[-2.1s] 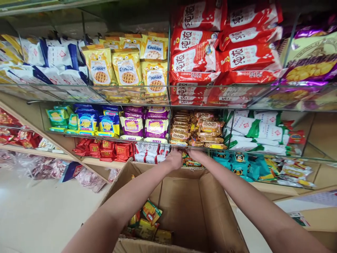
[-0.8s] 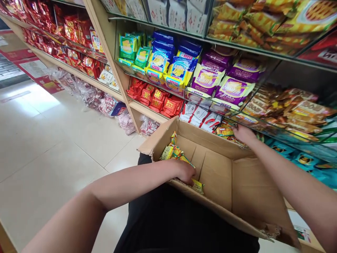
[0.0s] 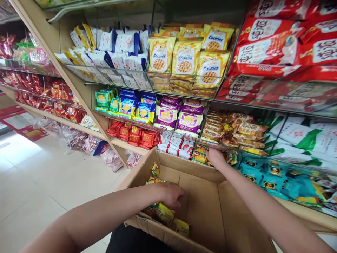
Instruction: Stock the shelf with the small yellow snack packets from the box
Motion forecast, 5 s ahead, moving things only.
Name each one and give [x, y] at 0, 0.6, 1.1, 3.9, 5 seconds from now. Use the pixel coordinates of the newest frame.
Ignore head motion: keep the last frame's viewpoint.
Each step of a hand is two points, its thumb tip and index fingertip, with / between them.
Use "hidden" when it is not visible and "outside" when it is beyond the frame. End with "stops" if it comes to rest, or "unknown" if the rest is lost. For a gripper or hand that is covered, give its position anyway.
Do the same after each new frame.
small yellow snack packet: hidden [181, 187] [190, 174] hidden hidden
left hand: [180, 209]/[181, 200] [184, 194]/[182, 188] [187, 175]/[185, 167] [187, 198]/[183, 196] [183, 197]/[180, 195]
right hand: [204, 150]/[206, 148] [193, 192]/[189, 182] [197, 173]/[200, 176] unknown

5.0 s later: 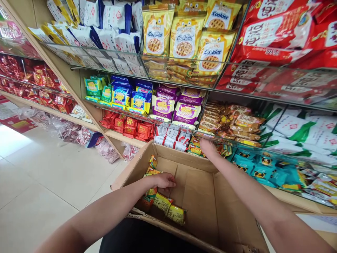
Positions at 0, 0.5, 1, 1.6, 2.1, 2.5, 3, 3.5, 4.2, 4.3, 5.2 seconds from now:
small yellow snack packet: [176, 214] [176, 214] [176, 214] [176, 214] [176, 214] [176, 214] [176, 214] [185, 186] [183, 180] [180, 187] [207, 150]
left hand: [177, 187]/[175, 186] [176, 187]/[174, 186] [177, 187]/[174, 185] [176, 188]/[174, 186] [176, 189]/[174, 186] [174, 185]/[174, 184] [166, 178]/[167, 173] [185, 184]/[186, 178] [182, 171]/[178, 162] [184, 179]/[176, 158] [189, 242]/[189, 234]

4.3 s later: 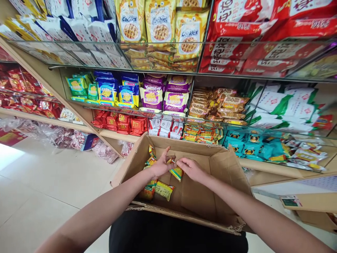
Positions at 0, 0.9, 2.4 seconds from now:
small yellow snack packet: [176, 171] [199, 136] hidden
left hand: [179, 164]/[171, 147] [188, 216]/[188, 212] [186, 211]/[185, 210]
right hand: [177, 166]/[175, 163] [203, 134]/[202, 129] [181, 145]/[179, 146]

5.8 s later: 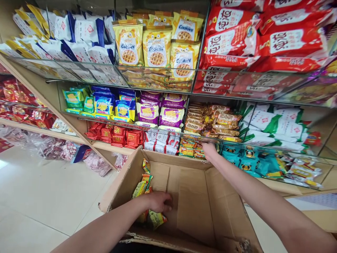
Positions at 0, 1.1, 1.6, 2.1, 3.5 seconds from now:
small yellow snack packet: [157, 219] [152, 224] [155, 220] [157, 223] [179, 183]
left hand: [170, 212]/[172, 205] [166, 224]/[170, 215] [166, 223]/[171, 213] [159, 223]/[167, 221] [176, 183]/[181, 173]

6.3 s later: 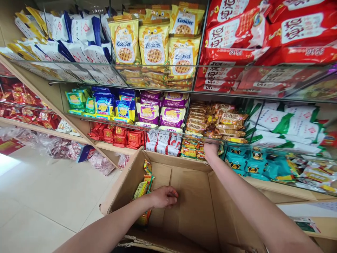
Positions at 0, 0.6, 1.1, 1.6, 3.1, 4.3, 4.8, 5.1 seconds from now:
small yellow snack packet: [147, 167] [147, 167] [147, 167] hidden [177, 180] [215, 148] hidden hidden
left hand: [181, 202]/[178, 198] [179, 204]/[177, 200] [178, 203]/[177, 199] [155, 175]/[152, 161] [174, 178]/[173, 172] [180, 195]/[177, 191] [180, 199]/[176, 194] [179, 202]/[176, 197]
right hand: [206, 139]/[206, 135] [204, 140]/[203, 137] [202, 142]/[202, 143] [202, 145]/[203, 144] [182, 177]/[180, 175] [211, 147]/[212, 147] [211, 142]/[208, 140] unknown

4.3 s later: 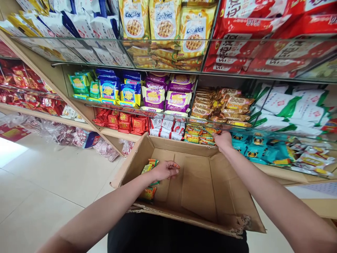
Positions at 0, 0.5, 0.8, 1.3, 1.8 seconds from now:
left hand: [182, 173]/[179, 170] [182, 176]/[178, 173] [181, 180]/[178, 176] [175, 180]/[176, 177] [154, 172]/[157, 163]
right hand: [212, 133]/[213, 133] [213, 129]/[210, 126] unknown

